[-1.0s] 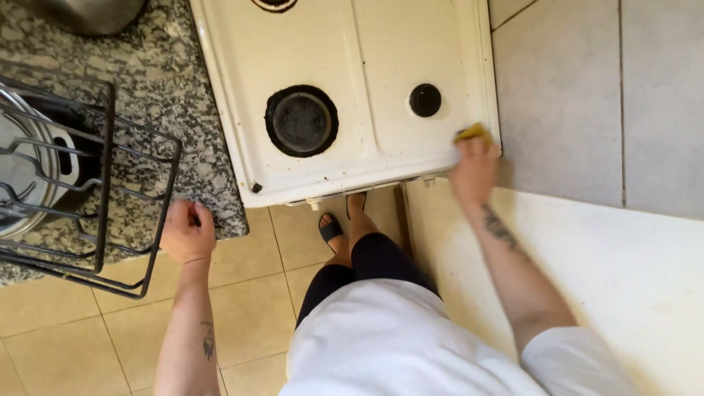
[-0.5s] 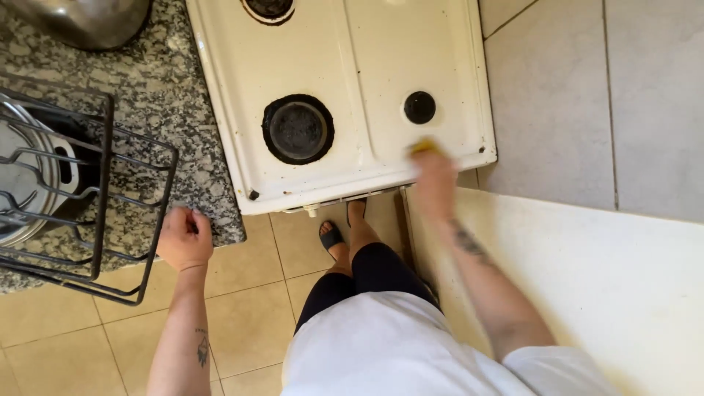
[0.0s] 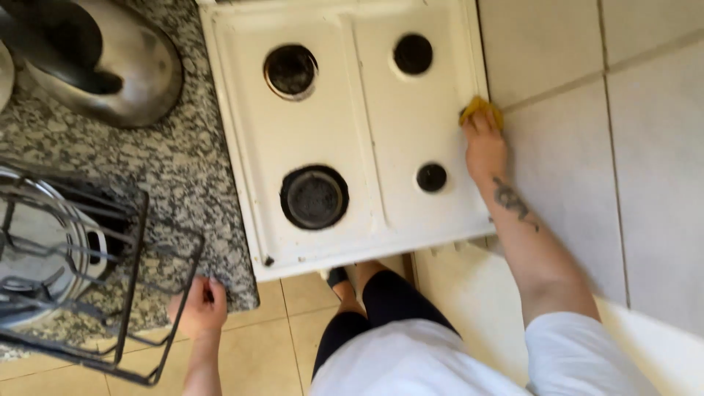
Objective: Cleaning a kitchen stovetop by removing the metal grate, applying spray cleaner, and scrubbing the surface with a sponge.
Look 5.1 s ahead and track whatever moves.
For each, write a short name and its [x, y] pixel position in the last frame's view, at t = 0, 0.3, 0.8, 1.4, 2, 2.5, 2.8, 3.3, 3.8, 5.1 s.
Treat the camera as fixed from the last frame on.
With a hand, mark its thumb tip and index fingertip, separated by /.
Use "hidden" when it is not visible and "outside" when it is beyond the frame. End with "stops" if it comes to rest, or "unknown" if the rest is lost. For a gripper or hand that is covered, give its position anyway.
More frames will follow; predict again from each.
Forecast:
yellow sponge with gray scourer: [481, 112] outside outside outside [468, 75] [404, 228] [328, 251] [317, 251] [203, 146] [182, 40]
left hand: [209, 278]/[211, 298] [208, 278]/[207, 285] [203, 274]/[203, 279] [207, 282]/[205, 282] [207, 283]/[206, 291] [210, 286]/[211, 296] [206, 289]/[209, 300] [204, 296]/[207, 305] [201, 292]/[197, 302] [177, 286]/[183, 295]
right hand: [474, 135]/[465, 119] [449, 14]/[442, 6] [235, 2]/outside [286, 14]/[282, 4] [468, 97]/[462, 92] [407, 247]/[394, 236] [336, 271]/[323, 254] [329, 275]/[307, 267] [219, 162]/[197, 157] [207, 75]/[187, 67]

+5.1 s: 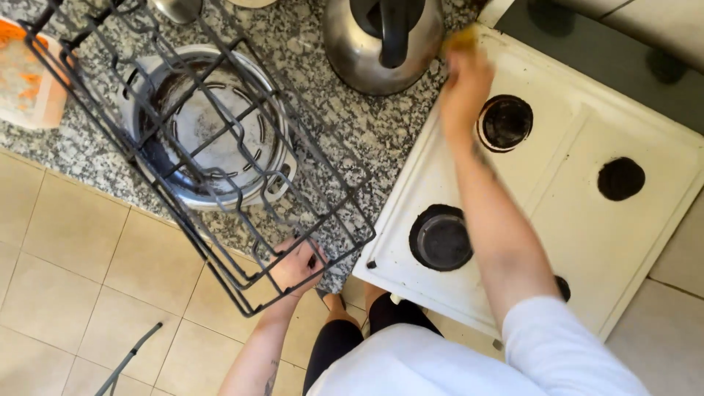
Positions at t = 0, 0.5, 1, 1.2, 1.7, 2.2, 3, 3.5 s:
yellow sponge with gray scourer: [460, 43] [413, 130] [375, 208] [353, 275] [574, 376] [401, 283] [462, 296] [424, 276]
left hand: [316, 246]/[315, 257] [314, 261]/[309, 263] [303, 351]/[299, 351] [285, 368]/[279, 367] [260, 386]/[257, 385] [264, 385]/[263, 382] [275, 371]/[275, 363] [420, 386]/[424, 371]
right hand: [450, 82]/[445, 68] [406, 154]/[393, 150] [374, 232]/[366, 236] [356, 294]/[343, 283] [564, 387]/[564, 376] [398, 293]/[393, 281] [459, 316]/[451, 296] [424, 305]/[417, 290]

